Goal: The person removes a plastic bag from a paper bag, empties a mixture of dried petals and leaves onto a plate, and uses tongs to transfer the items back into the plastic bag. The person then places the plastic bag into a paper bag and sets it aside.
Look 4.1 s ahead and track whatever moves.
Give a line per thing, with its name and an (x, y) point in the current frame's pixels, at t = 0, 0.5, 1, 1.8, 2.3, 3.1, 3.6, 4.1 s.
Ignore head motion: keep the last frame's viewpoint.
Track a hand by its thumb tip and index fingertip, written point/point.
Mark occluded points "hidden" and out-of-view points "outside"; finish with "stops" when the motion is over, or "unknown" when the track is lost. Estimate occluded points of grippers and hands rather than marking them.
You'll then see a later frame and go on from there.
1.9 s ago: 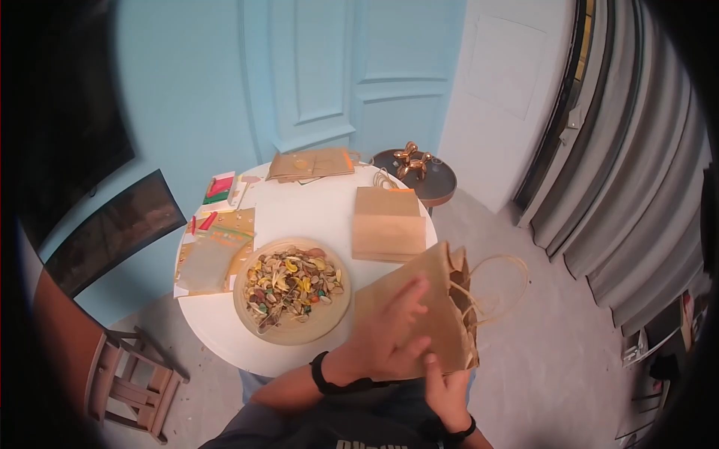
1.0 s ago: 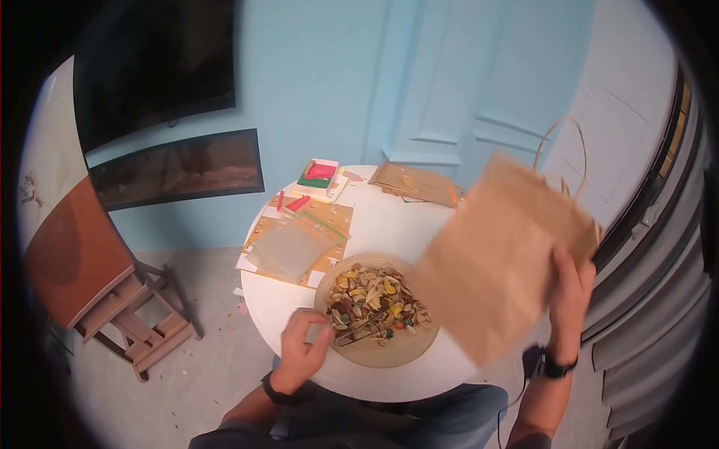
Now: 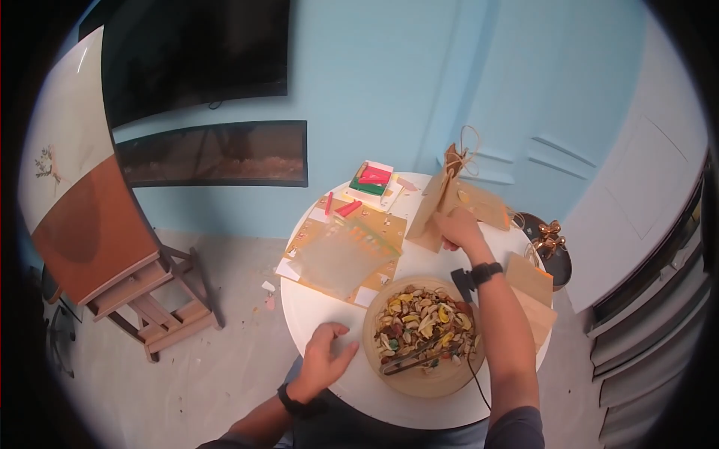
clear zip bag with green seal: (345, 255) (347, 254) (482, 325) (490, 441) (494, 435) (502, 415) (509, 368) (509, 357)
metal tongs: (409, 360) (409, 360) (409, 360) (409, 360) (409, 360) (409, 360) (432, 336) (425, 319)
left hand: (355, 344)/(345, 330) (344, 282)/(341, 273) outside/(515, 424) outside/(466, 437) outside (477, 410)/(476, 405) (435, 365)/(429, 347) (407, 336)/(404, 320)
right hand: (436, 213)/(445, 236) (459, 278)/(469, 298) (520, 328)/(482, 337) outside outside/(480, 442) (531, 429)/(535, 425) (535, 354)/(536, 360) (539, 345)/(540, 351)

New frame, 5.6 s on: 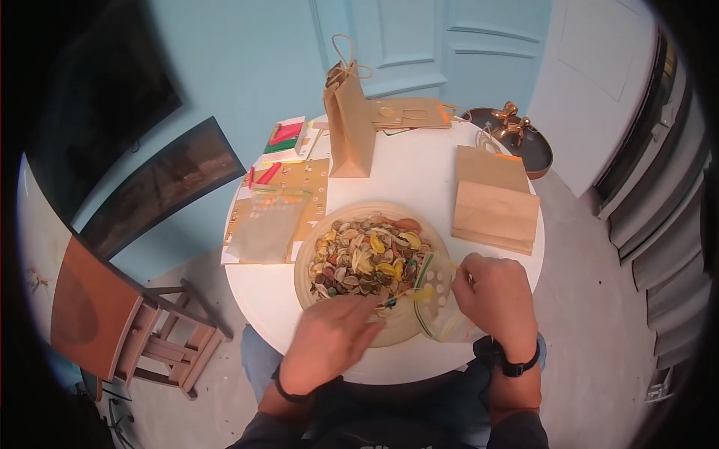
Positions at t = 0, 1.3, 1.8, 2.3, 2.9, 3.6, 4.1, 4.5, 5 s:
metal tongs: (393, 299) (330, 271) (388, 298) (333, 272) (338, 265) (390, 289) (309, 249) (310, 275) (310, 278)
left hand: (381, 327)/(379, 302) (323, 288)/(316, 280) (375, 316)/(369, 300) (333, 279)/(318, 261) (334, 284)/(325, 275) (388, 314)/(382, 291) (305, 265)/(296, 264) (312, 289)/(299, 282) (307, 288)/(301, 281)

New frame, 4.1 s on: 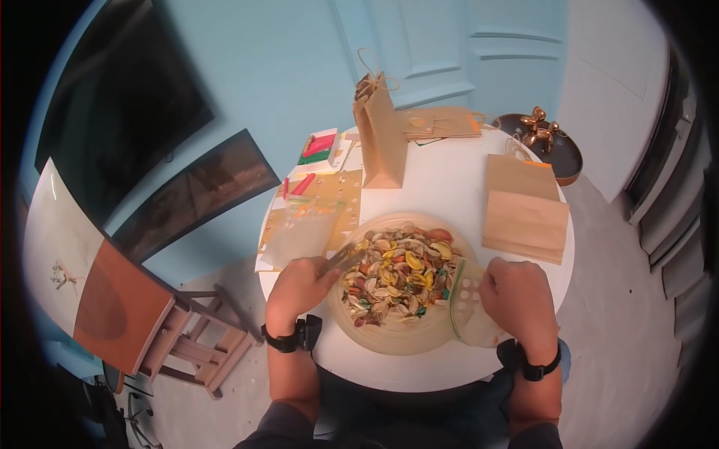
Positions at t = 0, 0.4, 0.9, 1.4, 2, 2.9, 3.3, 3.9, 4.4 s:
clear zip bag with green seal: (474, 304) (470, 305) (470, 307) (488, 309) (475, 303) (470, 306) stops
metal tongs: (342, 258) (342, 283) (341, 286) (404, 293) (399, 286) (341, 298) (341, 295) (429, 302) (363, 284)
left hand: (337, 273)/(329, 272) (343, 296)/(331, 290) (338, 296)/(332, 289) (382, 311)/(378, 297) (389, 315)/(379, 293) (332, 310)/(325, 304) (332, 306)/(327, 297) (421, 322)/(415, 305) (354, 297)/(343, 286)
right hand: (486, 278)/(496, 285) (476, 280)/(488, 286) (481, 284)/(488, 288) (471, 285)/(478, 283) (487, 277)/(495, 282) (484, 278)/(492, 282) (484, 279)/(492, 284) stops

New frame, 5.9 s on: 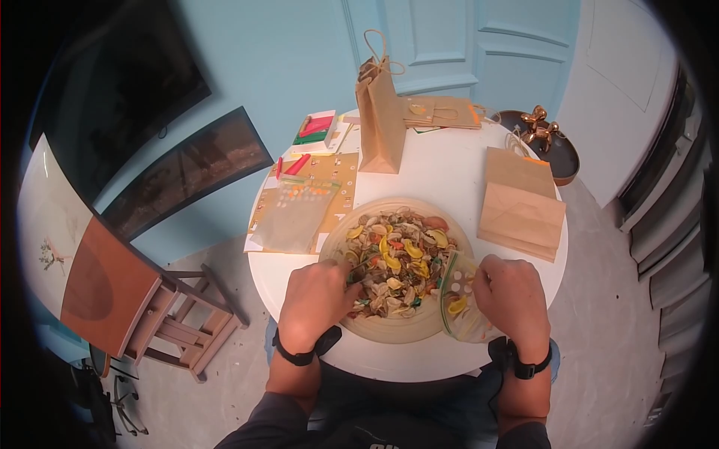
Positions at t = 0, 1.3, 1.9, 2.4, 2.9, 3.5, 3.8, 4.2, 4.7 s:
metal tongs: (356, 274) (387, 277) (342, 253) (345, 259) (437, 297) (376, 276) (382, 284) (381, 278) (428, 297)
left hand: (356, 288)/(344, 281) (386, 293)/(374, 275) (341, 273)/(329, 266) (342, 270)/(331, 270) (421, 316)/(415, 299) (370, 299)/(354, 292) (366, 293)/(355, 294) (368, 294)/(359, 295) (417, 319)/(408, 302)

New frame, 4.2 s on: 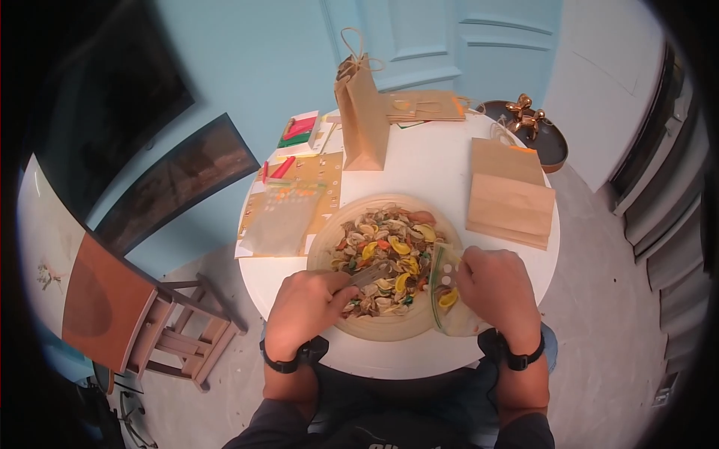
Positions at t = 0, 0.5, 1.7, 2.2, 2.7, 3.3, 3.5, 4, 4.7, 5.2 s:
metal tongs: (368, 276) (417, 293) (373, 281) (364, 274) (361, 278) (359, 264) (394, 282) (376, 287) (362, 285) (420, 299)
left hand: (357, 292)/(348, 294) (408, 315)/(398, 299) (369, 301)/(360, 288) (353, 298)/(341, 280) (360, 296)/(346, 290) (346, 283)/(338, 279) (385, 297)/(377, 287) (375, 312)/(358, 301) (358, 300)/(347, 295) (410, 319)/(406, 302)

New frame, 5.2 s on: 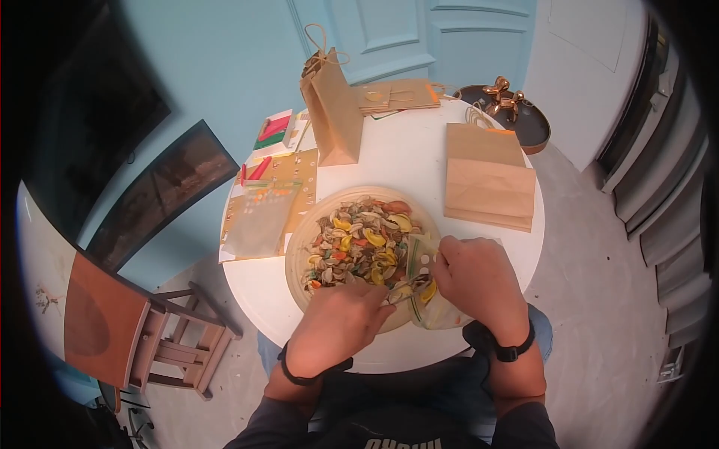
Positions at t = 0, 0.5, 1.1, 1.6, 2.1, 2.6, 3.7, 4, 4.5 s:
metal tongs: (397, 291) (312, 245) (344, 280) (349, 288) (396, 282) (325, 249) (341, 267) (385, 282) (346, 257)
left hand: (387, 312)/(382, 295) (308, 264)/(297, 250) (343, 298)/(330, 281) (341, 295)/(330, 293) (377, 301)/(370, 290) (314, 270)/(301, 258) (337, 281)/(329, 270) (370, 300)/(366, 282) (339, 269)/(331, 261)
right hand: (439, 259)/(451, 262) (441, 257)/(454, 262) (437, 256)/(450, 261) (444, 254)/(454, 261) (447, 254)/(457, 263) (457, 253)/(467, 261) (449, 254)/(459, 263) stops

